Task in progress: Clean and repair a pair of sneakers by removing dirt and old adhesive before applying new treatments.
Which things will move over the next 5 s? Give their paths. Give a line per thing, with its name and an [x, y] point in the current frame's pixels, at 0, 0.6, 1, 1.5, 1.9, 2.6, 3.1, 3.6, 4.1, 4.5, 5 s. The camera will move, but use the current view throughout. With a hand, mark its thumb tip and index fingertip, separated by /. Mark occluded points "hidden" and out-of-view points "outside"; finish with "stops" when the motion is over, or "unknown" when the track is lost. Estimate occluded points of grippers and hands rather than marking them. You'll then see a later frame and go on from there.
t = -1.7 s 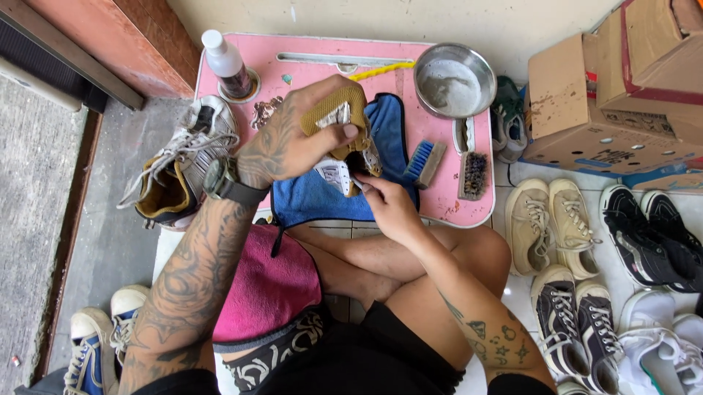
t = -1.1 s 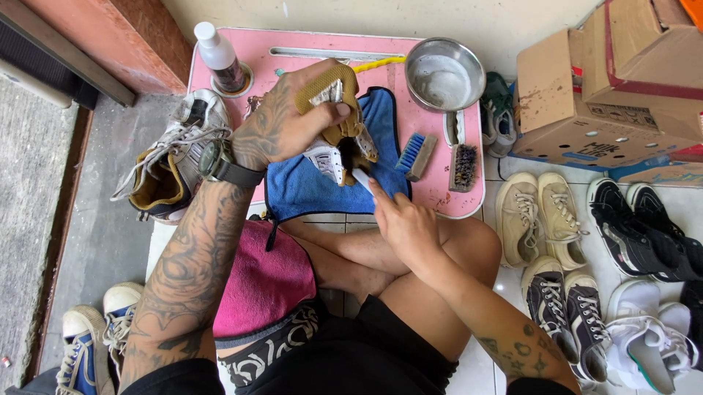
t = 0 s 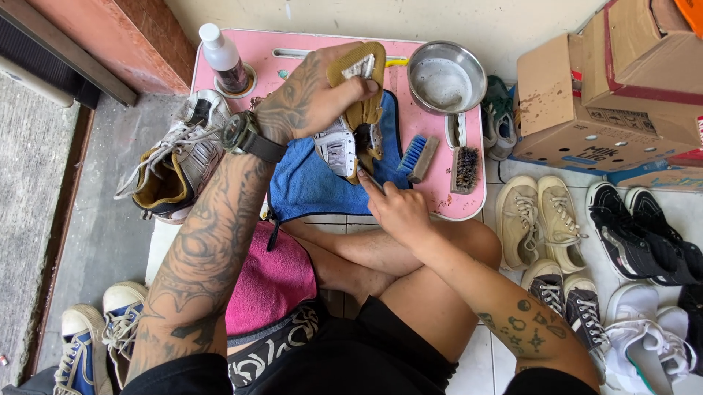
unlaced white sneaker with mustard lining: [351, 121] [344, 132] [328, 159] [308, 179] [295, 180] [299, 184] [293, 177] [301, 166] [341, 117] [346, 115] [346, 115]
small gray-handled brush: [361, 171] [359, 182] [348, 196] [324, 215] [346, 199] [316, 213] [326, 207] [361, 189] [351, 170] [362, 160] [360, 160]
left hand: [371, 86]/[363, 86] [351, 111]/[352, 104] [325, 148]/[339, 112] [284, 211]/[298, 169] [257, 210]/[277, 170] [272, 215]/[285, 173] [254, 196]/[265, 158] [285, 168]/[292, 132] [356, 96]/[353, 88] [361, 87]/[357, 85] [362, 82]/[356, 81]
right hand: [375, 194]/[361, 174] [369, 197]/[359, 177] [351, 205]/[341, 191] [335, 222]/[323, 204] [346, 205]/[342, 197] [329, 222]/[316, 203] [344, 228]/[330, 206] [375, 215]/[365, 193] [357, 186]/[348, 166] [360, 169]/[364, 173] [368, 176]/[359, 156]

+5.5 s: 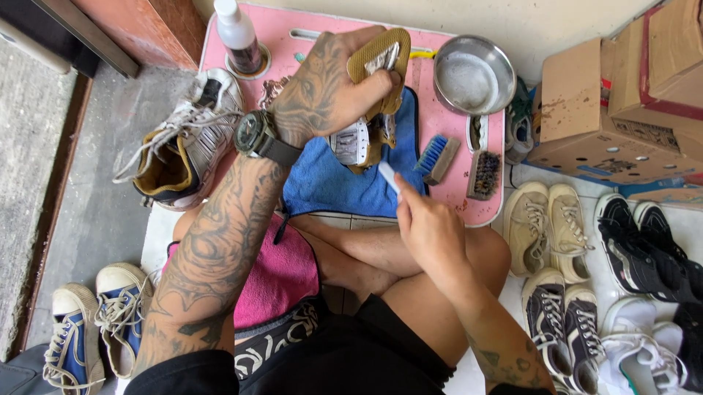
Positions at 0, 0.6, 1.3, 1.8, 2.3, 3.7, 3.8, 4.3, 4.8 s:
unlaced white sneaker with mustard lining: [368, 110] [367, 109] [363, 111] [343, 115] [315, 138] [330, 139] [325, 141] [324, 145] [321, 150]
small gray-handled brush: [390, 178] [376, 161] [364, 174] [371, 168] [430, 145] [403, 137] [385, 150] [340, 169] [372, 156]
left hand: [386, 72]/[378, 74] [388, 71]/[388, 69] [380, 72]/[376, 72] [330, 72]/[340, 70] [229, 133]/[240, 111] [355, 167]/[367, 149] [353, 173]/[354, 166] [344, 161]/[336, 168] [352, 165]/[349, 173]
right hand: [405, 199]/[397, 175] [380, 169]/[372, 152] [369, 192]/[366, 161] [373, 187]/[378, 159] [434, 176]/[440, 148] [421, 156]/[414, 135] [399, 170]/[390, 136] [355, 191]/[341, 162] [388, 177]/[380, 153]

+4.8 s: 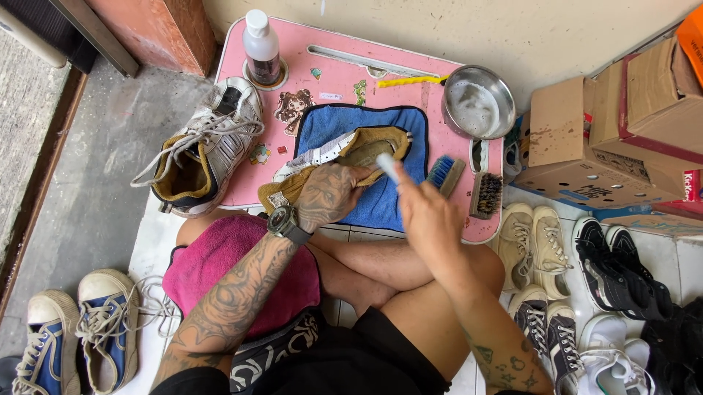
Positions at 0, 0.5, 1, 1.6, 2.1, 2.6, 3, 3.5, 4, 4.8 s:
small gray-handled brush: [390, 169] [404, 152] [401, 171] [431, 119] [411, 144] [407, 140] [413, 155] [400, 119] [404, 122] [394, 112]
left hand: [369, 176]/[364, 184] [375, 189]/[372, 175] [380, 190]/[404, 140] [404, 163]/[401, 127] [412, 169]/[405, 123] [412, 171]/[405, 126] [412, 172]/[404, 127] [416, 175]/[397, 130] stops
right hand: [405, 191]/[398, 167] [419, 171]/[408, 152] [414, 194]/[404, 169] [441, 138]/[433, 115] [426, 160]/[410, 145] [431, 155]/[417, 141] [432, 161]/[419, 155] [421, 131]/[403, 119] [423, 136]/[407, 121] [411, 130]/[398, 115]

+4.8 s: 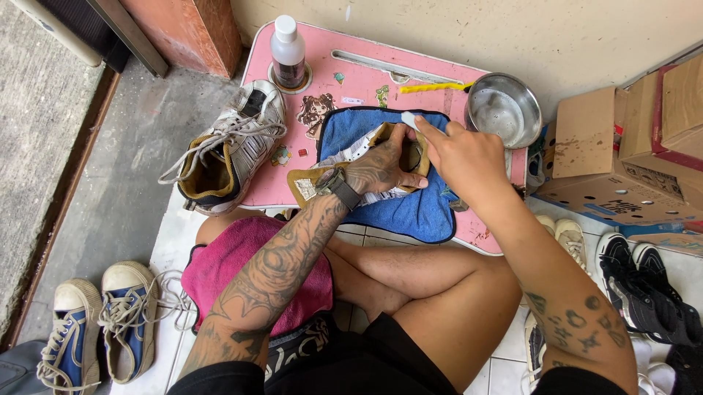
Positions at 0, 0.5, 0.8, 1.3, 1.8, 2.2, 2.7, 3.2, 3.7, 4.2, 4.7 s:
unlaced white sneaker with mustard lining: [362, 165] [363, 165] [365, 162] [367, 161] [372, 169] [379, 169] [374, 165] [367, 165] [365, 163] [369, 165] [367, 157]
small gray-handled brush: [415, 123] [421, 155] [496, 135] [463, 248] [454, 261] [455, 258] [450, 244] [388, 129] [379, 133] [411, 139] [467, 195]
left hand: [432, 184]/[416, 142] [434, 185]/[420, 141] [424, 180]/[413, 139] [437, 130]/[415, 142] [428, 133]/[419, 146] [373, 92]/[378, 108] [363, 123]/[366, 126] [369, 133]/[370, 139] [364, 132]/[364, 143] [366, 131]/[360, 143] [381, 131]/[385, 127]
right hand: [431, 141]/[419, 126] [428, 173]/[415, 157] [506, 146]/[502, 119] [463, 257]/[465, 242] [455, 268]/[457, 254] [456, 266]/[457, 253] [454, 261]/[461, 240] [392, 152]/[395, 127] [383, 157]/[386, 130] [413, 161]/[415, 138] [472, 216]/[465, 197]

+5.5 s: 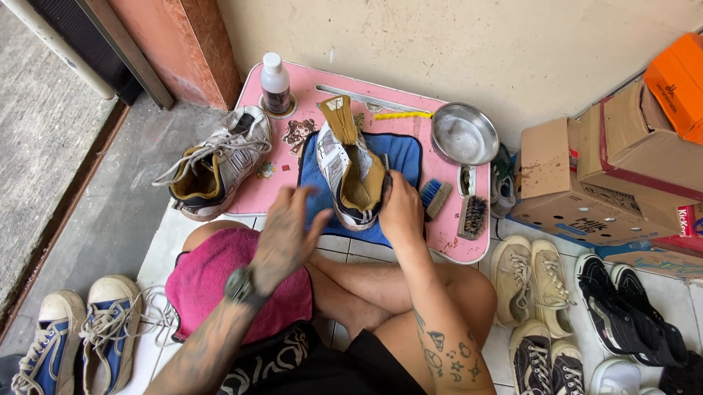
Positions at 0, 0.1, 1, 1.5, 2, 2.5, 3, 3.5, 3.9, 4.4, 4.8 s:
unlaced white sneaker with mustard lining: [350, 170] [346, 165] [346, 165] [338, 144] [337, 148] [341, 165] [342, 167] [338, 162] [343, 168] stops
small gray-handled brush: [388, 170] hidden hidden hidden hidden hidden hidden hidden [359, 168] stops
pink and gray cloth: [238, 287] [238, 287] [415, 232] [367, 184] [377, 182] [471, 201] [389, 198] [378, 186] [366, 303] [360, 310] [360, 310]
left hand: [328, 213]/[317, 189] [272, 239]/[266, 229] [307, 166]/[310, 147] [338, 183]/[330, 160] [322, 162]/[325, 156] [318, 162]/[323, 160] [324, 165]/[326, 161] [324, 165]/[324, 162] [319, 164]/[322, 163] stops
right hand: [391, 189]/[387, 172] [395, 193]/[393, 170] [493, 232]/[490, 197] [318, 200]/[342, 182] [324, 181]/[340, 187] [538, 211]/[513, 177] [359, 191]/[382, 174] [355, 165]/[363, 158] [340, 313]/[316, 272] [340, 172]/[332, 162] [339, 163]/[336, 162]

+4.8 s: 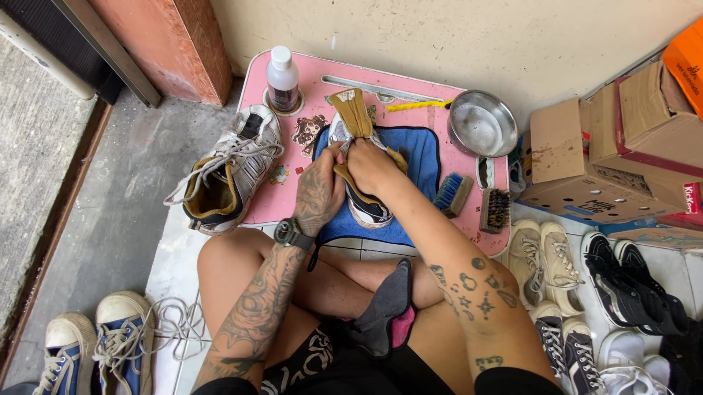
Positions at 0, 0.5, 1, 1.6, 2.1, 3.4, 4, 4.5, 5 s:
unlaced white sneaker with mustard lining: [362, 165] [362, 164] [364, 165] [362, 163] [363, 165] [372, 162] [394, 165] [383, 170] [383, 170]
pink and gray cloth: [386, 313] [386, 313] [386, 313] [386, 313] [386, 313] [383, 321] [385, 319] [389, 324] [401, 313]
left hand: [338, 168]/[342, 162] [340, 167]/[341, 163] [345, 165]/[343, 168] [345, 164]/[345, 166] [342, 168]/[347, 167] [407, 216]/[390, 195] [391, 215]/[388, 198] [366, 226]/[343, 190] [362, 320]/[347, 317]
right hand: [356, 163]/[351, 161] [384, 149]/[375, 146] [383, 175]/[372, 164] [371, 168]/[370, 165] [359, 152]/[364, 152] [388, 284]/[385, 276] [381, 292]/[376, 283] [384, 303]/[373, 304] [460, 290]/[445, 281]

